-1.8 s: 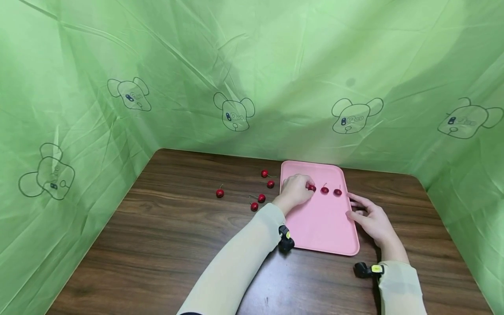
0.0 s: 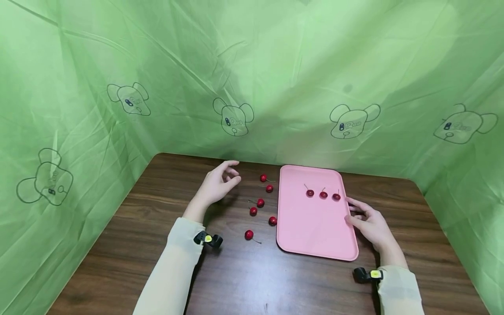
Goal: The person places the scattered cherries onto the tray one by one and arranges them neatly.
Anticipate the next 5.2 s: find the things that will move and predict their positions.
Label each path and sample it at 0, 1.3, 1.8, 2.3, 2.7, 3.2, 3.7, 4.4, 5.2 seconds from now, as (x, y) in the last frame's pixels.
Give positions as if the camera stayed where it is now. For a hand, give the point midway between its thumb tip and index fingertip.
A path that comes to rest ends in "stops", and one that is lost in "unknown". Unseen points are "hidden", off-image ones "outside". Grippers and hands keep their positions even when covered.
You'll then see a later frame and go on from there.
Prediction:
left hand: (238, 171) (215, 191) (215, 194) (216, 196) (217, 197) (218, 200) (217, 198) stops

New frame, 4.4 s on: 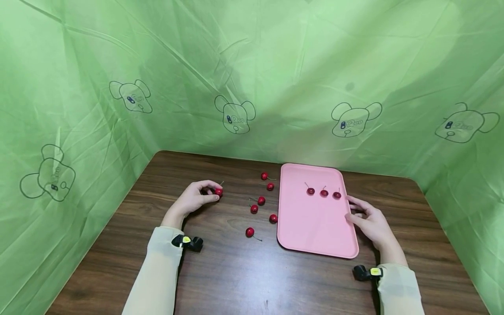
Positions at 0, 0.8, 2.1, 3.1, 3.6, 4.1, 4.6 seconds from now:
red cherry: (219, 192) (219, 190) (255, 177) (287, 178) (292, 182) (295, 186) (294, 188)
left hand: (218, 194) (218, 192) (255, 178) (287, 178) (292, 185) (295, 189) (294, 189)

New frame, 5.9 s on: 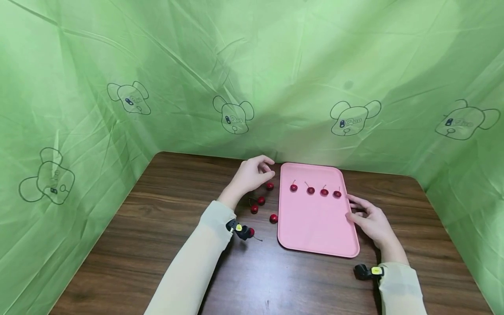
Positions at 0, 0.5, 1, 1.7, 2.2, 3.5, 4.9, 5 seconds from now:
left hand: (273, 169) (259, 185) (247, 213) (251, 227) (251, 232) stops

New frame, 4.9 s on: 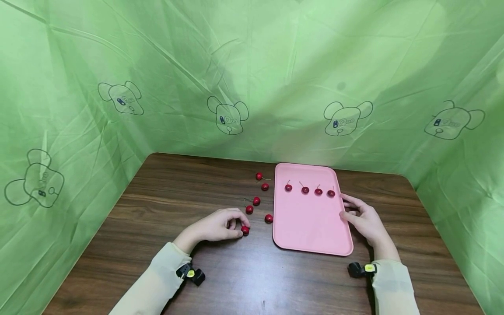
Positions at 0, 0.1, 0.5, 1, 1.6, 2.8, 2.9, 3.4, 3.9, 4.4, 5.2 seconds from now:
red cherry: (245, 229) (245, 229) (245, 229) (244, 229) (245, 229) (261, 214) (265, 213) (287, 198) (311, 196) (329, 203) (334, 211)
left hand: (244, 233) (244, 233) (245, 234) (244, 234) (244, 233) (261, 217) (265, 215) (287, 200) (313, 200) (332, 205) (337, 213)

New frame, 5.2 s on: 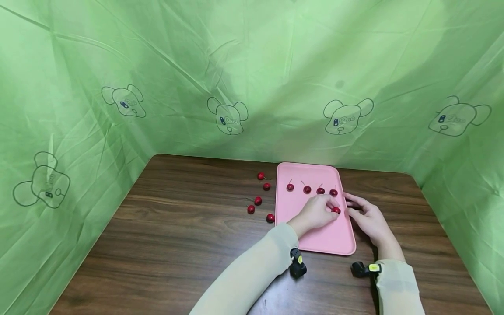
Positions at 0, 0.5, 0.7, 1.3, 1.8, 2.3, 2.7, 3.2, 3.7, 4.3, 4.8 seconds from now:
left hand: (339, 212) (338, 212) (337, 210) (322, 200) (290, 185) (254, 186) (247, 194) (250, 204) (250, 209) stops

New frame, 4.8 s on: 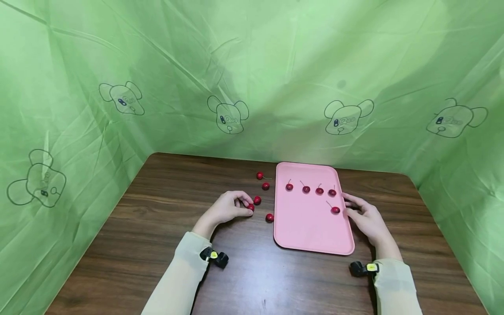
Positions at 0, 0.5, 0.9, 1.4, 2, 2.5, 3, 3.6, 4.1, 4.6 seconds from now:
red cherry: (250, 207) (250, 208) (251, 208) (252, 208) (250, 207) (250, 205) (248, 204) (249, 194) (261, 192) (290, 191)
left hand: (251, 211) (251, 212) (250, 212) (251, 211) (250, 210) (249, 208) (247, 207) (247, 198) (262, 195) (290, 193)

